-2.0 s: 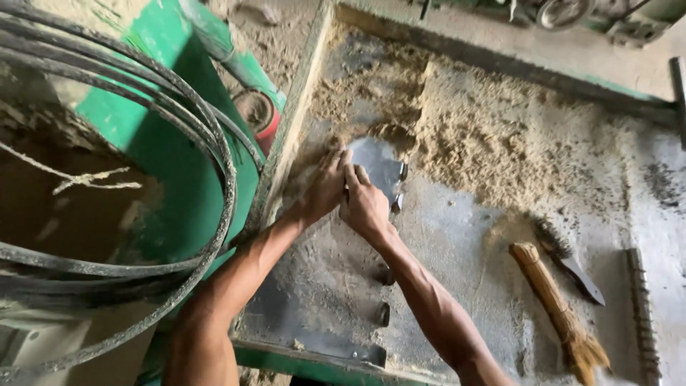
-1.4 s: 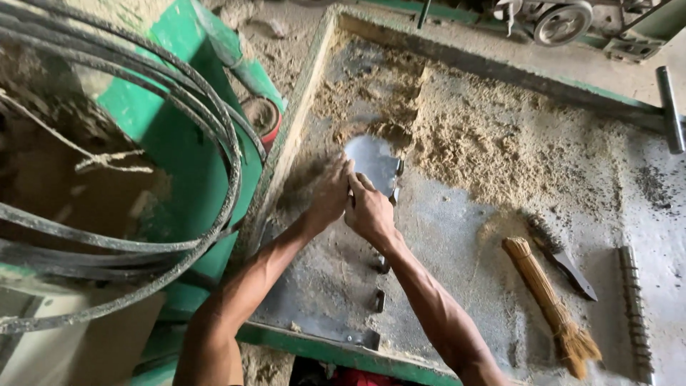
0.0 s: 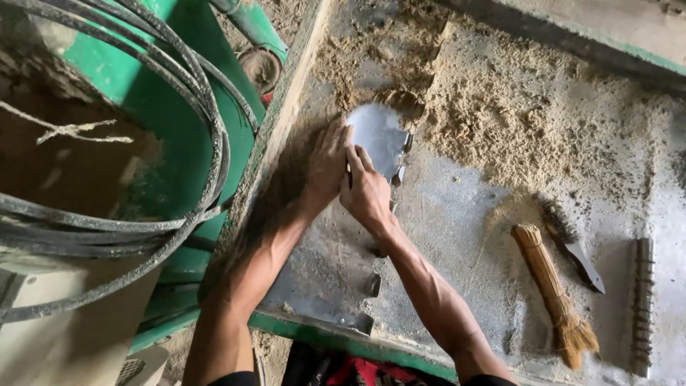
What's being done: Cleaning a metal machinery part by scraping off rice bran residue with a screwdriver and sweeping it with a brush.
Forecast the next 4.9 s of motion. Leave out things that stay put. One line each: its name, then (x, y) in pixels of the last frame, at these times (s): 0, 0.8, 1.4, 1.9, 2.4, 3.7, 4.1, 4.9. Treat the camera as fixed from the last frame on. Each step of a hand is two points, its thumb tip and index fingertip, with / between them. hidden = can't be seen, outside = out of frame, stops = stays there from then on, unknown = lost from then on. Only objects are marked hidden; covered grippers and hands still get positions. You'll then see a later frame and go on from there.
left hand: (349, 151)/(347, 127) (347, 155)/(347, 128) (346, 153)/(347, 128) (347, 155)/(348, 130) (341, 135)/(345, 114) (357, 176)/(357, 151) (355, 163)/(356, 142) (357, 168)/(360, 148)
right hand: (349, 176)/(354, 144) (348, 178)/(352, 149) (349, 177)/(355, 149) (351, 180)/(355, 154) (350, 160)/(350, 134) (357, 191)/(361, 167) (356, 176)/(361, 152) (358, 178)/(361, 159)

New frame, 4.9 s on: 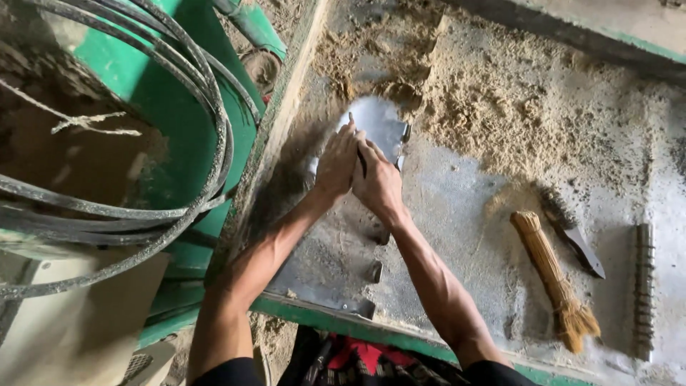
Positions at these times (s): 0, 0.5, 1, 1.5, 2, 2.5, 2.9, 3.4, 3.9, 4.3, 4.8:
black-handled screwdriver: (358, 150) (360, 122) (361, 161) (361, 144) (361, 153) (361, 143) (359, 146) (357, 135) (353, 157) (353, 132) (352, 162)
left hand: (359, 152)/(361, 132) (361, 122)/(362, 107) (360, 158)/(361, 136) (356, 140)/(360, 120) (362, 149)/(362, 129) (358, 138)/(362, 117) (356, 139)/(358, 122) (354, 129)/(358, 110) (354, 149)/(356, 129) (350, 132)/(354, 112) (349, 149)/(352, 134)
right hand: (360, 160)/(363, 141) (361, 130)/(359, 116) (360, 167)/(363, 146) (361, 152)/(365, 129) (362, 162)/(365, 140) (362, 148)/(365, 127) (359, 148)/(361, 129) (357, 139)/(361, 122) (356, 165)/(358, 140) (351, 137)/(356, 114) (353, 168)/(355, 145)

